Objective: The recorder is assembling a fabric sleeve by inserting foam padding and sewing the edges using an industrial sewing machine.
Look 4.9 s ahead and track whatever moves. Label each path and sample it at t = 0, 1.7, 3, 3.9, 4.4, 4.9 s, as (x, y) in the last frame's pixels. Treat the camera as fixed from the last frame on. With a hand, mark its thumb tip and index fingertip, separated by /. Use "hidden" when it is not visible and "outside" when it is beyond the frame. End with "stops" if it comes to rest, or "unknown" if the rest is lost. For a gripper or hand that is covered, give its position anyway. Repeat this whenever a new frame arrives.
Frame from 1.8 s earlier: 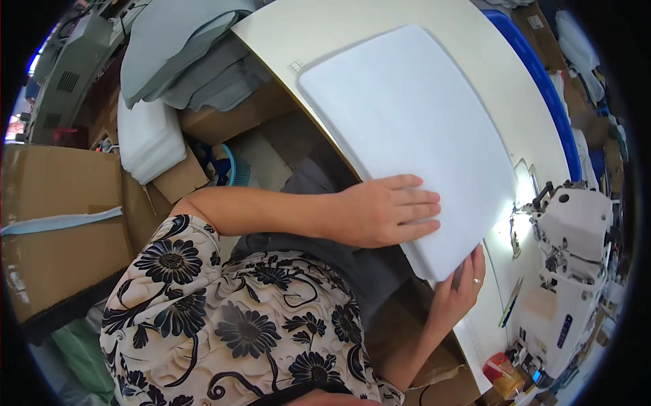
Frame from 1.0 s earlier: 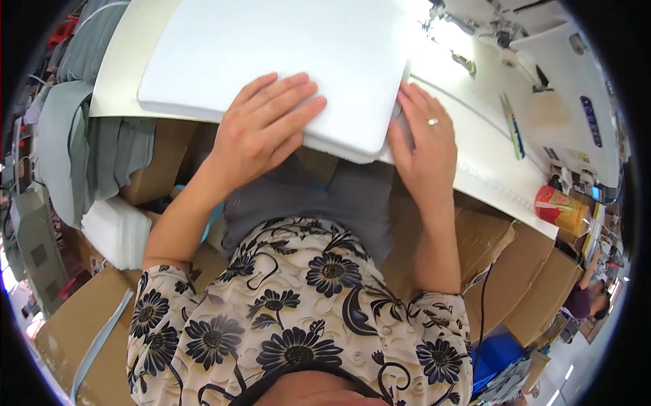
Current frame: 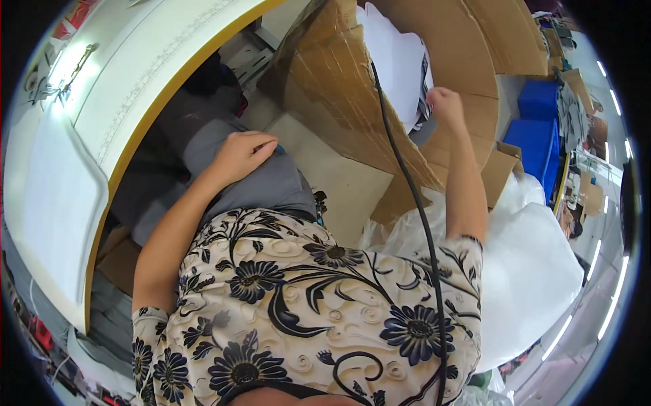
white foam padding sheet with grey backing: (63, 203) (63, 203) (137, 168) (29, 220) (26, 232) (28, 229)
right hand: (431, 88)/(430, 97) (115, 261)/(107, 252) (59, 181)/(48, 178) (26, 140)/(28, 134) (21, 141)/(26, 140) (26, 150)/(28, 142)

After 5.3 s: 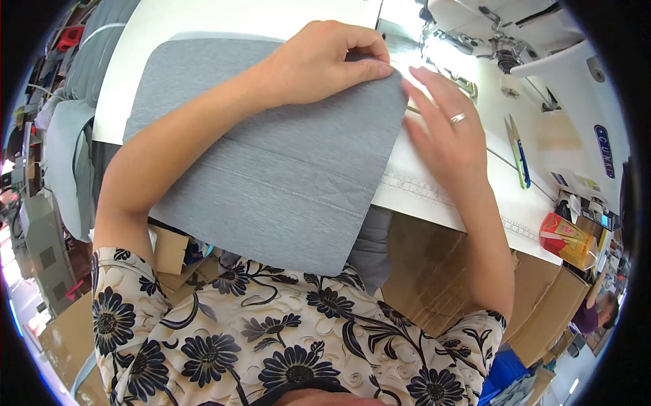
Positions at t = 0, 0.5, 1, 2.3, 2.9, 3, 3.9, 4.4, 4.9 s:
white foam padding sheet with grey backing: (209, 36) (241, 122) (275, 197) hidden (255, 262) (247, 263) (354, 223) (339, 227) (360, 130)
grey fabric panel with seam: (267, 154) (284, 138) (294, 106) (296, 193) (298, 175) (301, 172) (327, 120) (314, 117) (322, 45)
left hand: (386, 72)/(378, 65) (398, 64)/(389, 54) (411, 33)/(407, 27) (335, 252)/(367, 251) (340, 246)/(365, 248) (340, 245)/(365, 247) (416, 137)/(428, 118) (413, 141)/(429, 119) (429, 74)/(423, 62)
right hand: (414, 112)/(411, 83) (411, 127)/(404, 106) (427, 95)/(423, 77) (372, 250)/(364, 239) (380, 244)/(364, 234) (382, 245)/(366, 235) (406, 220)/(410, 211) (405, 223)/(407, 215) (423, 158)/(424, 142)

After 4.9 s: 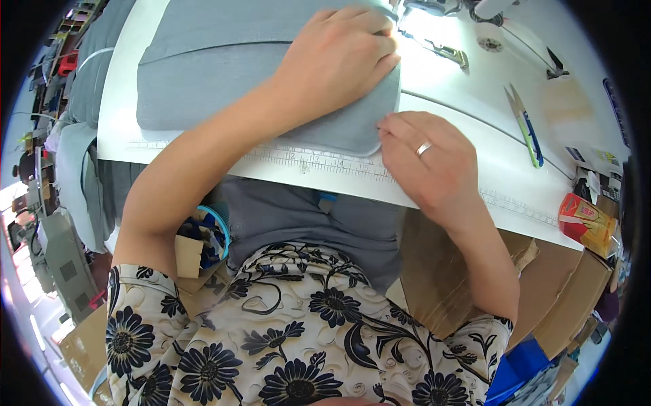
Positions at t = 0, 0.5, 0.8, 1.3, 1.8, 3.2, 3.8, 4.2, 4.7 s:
white foam padding sheet with grey backing: (295, 146) (168, 156) (163, 152) (190, 119) (176, 145) hidden hidden hidden hidden
grey fabric panel with seam: (264, 56) (259, 68) (255, 55) (246, 69) (212, 100) (190, 84) (234, 144) (243, 127) (290, 159)
left hand: (393, 60)/(386, 47) (394, 68)/(382, 55) (393, 52)/(381, 43) (356, 105)/(375, 86) (355, 125)/(370, 104) (358, 64)/(355, 57) (360, 70)/(360, 60) (352, 71)/(361, 57) (394, 86)/(380, 77)
right hand: (393, 157)/(391, 140) (391, 164)/(390, 152) (400, 143)/(398, 135) (401, 118)/(395, 103) (372, 147)/(372, 137) (406, 83)/(385, 65) (400, 98)/(382, 78) (401, 87)/(374, 67) (418, 88)/(402, 74)

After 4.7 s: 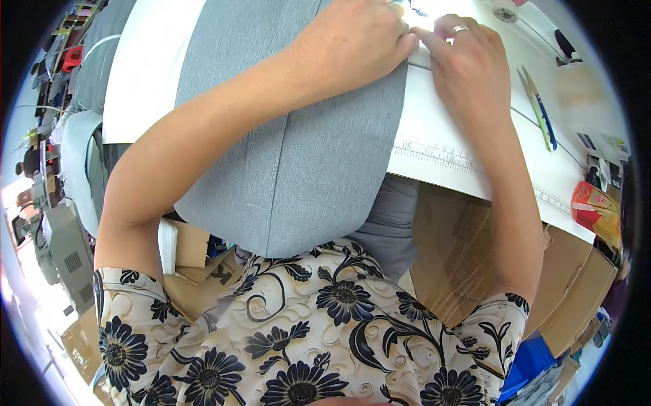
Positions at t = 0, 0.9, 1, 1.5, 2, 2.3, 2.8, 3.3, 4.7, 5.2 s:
white foam padding sheet with grey backing: hidden (128, 285) (124, 293) (257, 313) (138, 265) (137, 280) (297, 211) (348, 251) (159, 259) (151, 262)
grey fabric panel with seam: (290, 122) (229, 256) (215, 268) (217, 262) (261, 184) (263, 183) (235, 185) (253, 210) (257, 230) (244, 231)
left hand: (410, 33)/(393, 29) (241, 313)/(268, 329) (232, 316)/(250, 325) (228, 316)/(261, 333) (277, 298)/(300, 290) (324, 304)/(315, 244) (370, 83)/(377, 66) (382, 140)/(392, 95) (294, 279)/(319, 278) (291, 283)/(315, 280)
right hand: (436, 44)/(417, 28) (295, 300)/(290, 254) (316, 300)/(284, 263) (307, 277)/(286, 252) (339, 254)/(325, 241) (345, 259)/(337, 239) (392, 228)/(399, 220) (369, 230)/(374, 213) (352, 273)/(333, 269) (341, 280)/(340, 272)

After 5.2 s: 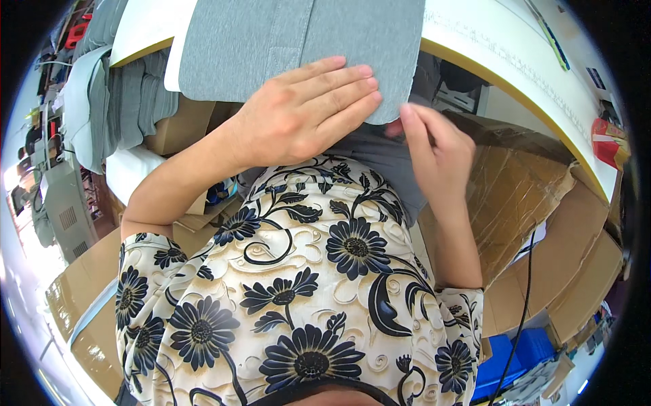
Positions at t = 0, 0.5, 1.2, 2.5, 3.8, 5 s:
white foam padding sheet with grey backing: (175, 66) (162, 60) hidden outside (307, 8) (122, 54)
grey fabric panel with seam: (300, 36) outside outside outside outside outside
left hand: (341, 115)/(376, 94) (413, 73)/(419, 32) outside outside outside (291, 4)/outside
right hand: (402, 111)/(397, 109) (420, 150)/(422, 134) (408, 63)/(411, 51) outside outside outside

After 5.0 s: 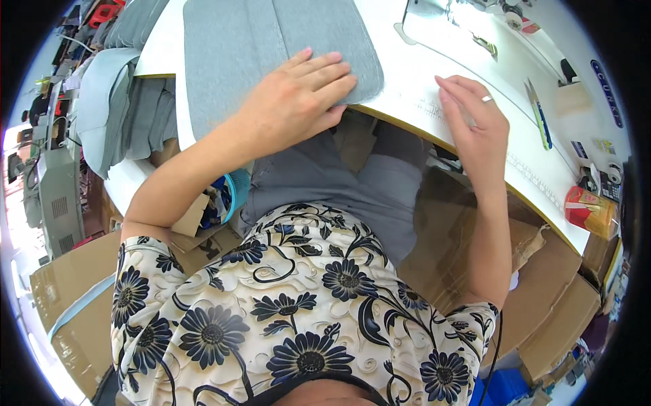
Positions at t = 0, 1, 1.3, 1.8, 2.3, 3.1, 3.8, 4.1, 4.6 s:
white foam padding sheet with grey backing: (183, 112) (158, 108) (153, 96) (173, 98) (265, 96) (255, 100) (245, 107) (243, 108) (238, 104)
grey fabric panel with seam: (270, 46) (244, 13) (283, 41) (280, 50) (248, 51) (245, 50) (236, 57) (236, 57) (245, 53)
green and blue thread snips: (538, 115) (538, 115) (539, 107) (467, 77) (387, 52) (359, 50) (354, 62) (348, 63) (350, 58)
left hand: (332, 99)/(354, 73) (226, 63)/(244, 47) (282, 131)/(302, 121) (350, 70)/(331, 63) (295, 49)/(295, 57) (276, 55)/(278, 66) (272, 49)/(280, 63) stops
right hand: (444, 95)/(440, 78) (513, 99)/(518, 84) (543, 120)/(545, 108) (464, 85)/(462, 71) (361, 64)/(373, 36) (337, 65)/(341, 36) (326, 83)/(329, 55) (322, 82)/(323, 55) (312, 74)/(323, 54)

